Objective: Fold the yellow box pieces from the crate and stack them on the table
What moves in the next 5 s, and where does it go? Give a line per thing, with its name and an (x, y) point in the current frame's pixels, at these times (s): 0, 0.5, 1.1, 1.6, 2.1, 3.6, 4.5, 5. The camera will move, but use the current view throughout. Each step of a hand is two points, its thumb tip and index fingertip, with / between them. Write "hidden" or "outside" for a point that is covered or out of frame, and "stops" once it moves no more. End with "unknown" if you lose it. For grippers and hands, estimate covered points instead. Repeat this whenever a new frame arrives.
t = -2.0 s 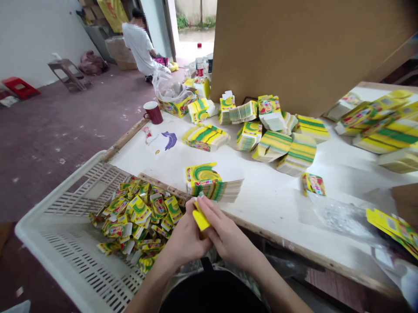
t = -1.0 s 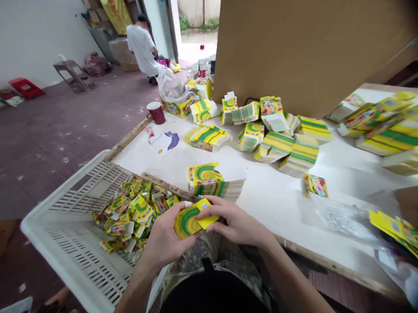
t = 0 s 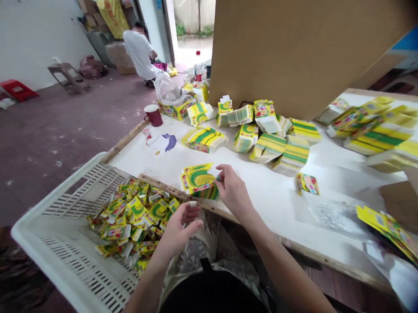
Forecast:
yellow crayon box: (199, 178) (201, 176) (197, 181) (188, 199) (198, 219) (198, 212) (160, 208) (160, 208)
yellow crayon box: hidden hidden (203, 169) (203, 169) (203, 169) (203, 169) (194, 182) (185, 203)
left hand: (202, 220)/(198, 206) (204, 207)/(201, 197) (195, 207)/(198, 193) (177, 204)/(184, 195) (208, 244)/(204, 206) (205, 225)/(196, 201) (200, 219)/(198, 197) (170, 213)/(185, 199)
right hand: (219, 180)/(216, 168) (214, 182)/(210, 171) (210, 196)/(211, 178) (200, 211)/(198, 204) (206, 229)/(192, 222) (205, 220)/(199, 201) (210, 193)/(214, 189) (196, 218)/(198, 209)

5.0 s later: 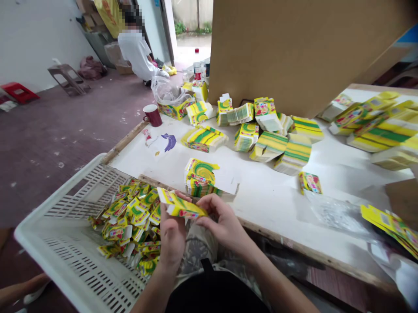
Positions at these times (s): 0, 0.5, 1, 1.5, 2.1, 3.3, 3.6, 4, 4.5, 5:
yellow crayon box: (182, 205) (194, 220) (210, 215) (201, 214) (191, 210) hidden hidden hidden hidden hidden
yellow crayon box: (204, 171) (204, 171) (204, 171) (204, 171) (204, 171) (187, 185) (168, 208) (191, 206) (198, 212) (202, 215)
left hand: (168, 215)/(184, 200) (205, 246)/(198, 198) (214, 226)/(204, 196) (204, 221)/(195, 196) (197, 219)/(185, 197) (178, 212)/(182, 191) (142, 206)/(169, 198) (168, 203)/(176, 197) (207, 225)/(191, 193) (208, 228)/(204, 205)
right hand: (196, 219)/(198, 210) (207, 221)/(200, 222) (207, 202)/(199, 191) (209, 216)/(192, 202) (199, 219)/(189, 205) (200, 202)/(205, 197) (180, 240)/(190, 218) (209, 210)/(209, 213) (208, 210)/(212, 181) (198, 222)/(194, 192)

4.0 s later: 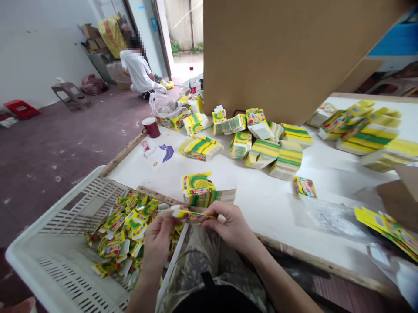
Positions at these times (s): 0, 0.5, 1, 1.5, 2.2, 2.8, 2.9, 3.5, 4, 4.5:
yellow crayon box: (188, 215) (195, 221) (199, 224) (193, 222) (148, 225) hidden hidden hidden hidden hidden
yellow crayon box: (198, 182) (198, 182) (198, 182) (198, 182) (198, 183) (174, 210) (165, 220) (187, 216) (192, 220) (201, 233)
left hand: (165, 213)/(174, 207) (205, 234)/(189, 202) (206, 237)/(201, 213) (200, 234)/(188, 211) (163, 226)/(149, 213) (169, 220)/(184, 201) (145, 220)/(172, 205) (164, 216)/(171, 202) (206, 233)/(190, 209) (210, 238)/(198, 218)
right hand: (206, 219)/(206, 222) (205, 219)/(208, 190) (196, 231)/(191, 201) (202, 232)/(192, 219) (208, 185)/(210, 181) (196, 217)/(199, 217) (185, 237)/(189, 235) (207, 219)/(202, 220) (213, 215)/(223, 185) (204, 219)/(195, 214)

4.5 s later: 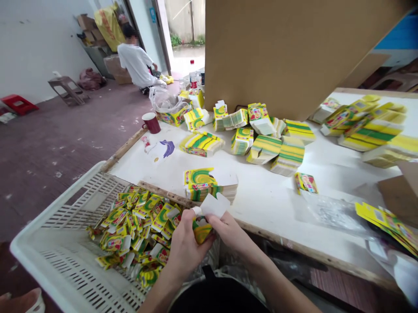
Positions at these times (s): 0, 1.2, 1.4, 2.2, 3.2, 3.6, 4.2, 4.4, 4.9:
yellow crayon box: (203, 226) (196, 223) (158, 211) hidden hidden (165, 212) stops
yellow crayon box: (200, 177) (200, 177) (200, 178) (181, 208) (196, 215) (204, 216) (198, 214) (197, 210) (191, 213)
left hand: (211, 232)/(199, 212) (197, 233)/(188, 206) (170, 217)/(148, 199) unknown
right hand: (206, 213)/(196, 209) (198, 236)/(191, 206) (207, 189)/(208, 178) (199, 213)/(205, 210) (211, 211)/(203, 212) (211, 207)/(216, 183) (201, 221)/(194, 197) (209, 213)/(195, 200) (198, 218)/(193, 201)

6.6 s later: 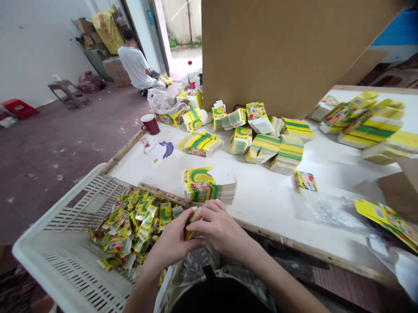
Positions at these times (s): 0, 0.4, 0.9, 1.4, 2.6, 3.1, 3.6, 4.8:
yellow crayon box: (193, 223) (201, 224) (192, 216) (189, 215) hidden hidden hidden hidden
yellow crayon box: (199, 177) (199, 177) (199, 177) (199, 177) (178, 215) (184, 209) (199, 216) (201, 221)
left hand: (202, 240)/(195, 207) (206, 232)/(196, 209) (197, 227)/(186, 207) (191, 225)/(179, 206) unknown
right hand: (198, 227)/(191, 223) (197, 213)/(192, 201) (201, 221)/(190, 206) (194, 219)/(195, 189) (196, 225)/(192, 216) (202, 214)/(195, 216) (207, 211)/(215, 182) (207, 219)/(194, 202)

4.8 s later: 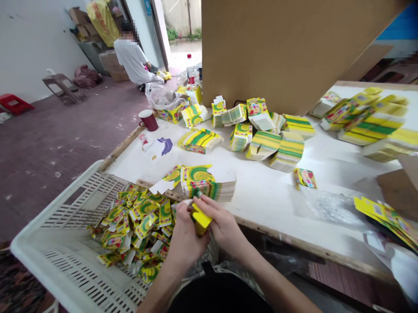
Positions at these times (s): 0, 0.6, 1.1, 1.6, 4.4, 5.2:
yellow crayon box: (201, 218) (194, 214) (151, 210) hidden hidden hidden
flat yellow crayon box blank: (171, 178) (171, 178) (171, 178) (171, 177) (208, 192) (210, 190)
left hand: (203, 227)/(197, 205) (201, 226)/(193, 205) (157, 200)/(145, 191) (169, 184)/(162, 177) unknown
right hand: (207, 217)/(193, 199) (205, 219)/(199, 210) (202, 221)/(196, 208) (238, 198)/(230, 198) (212, 210)/(210, 208) (215, 208)/(212, 207)

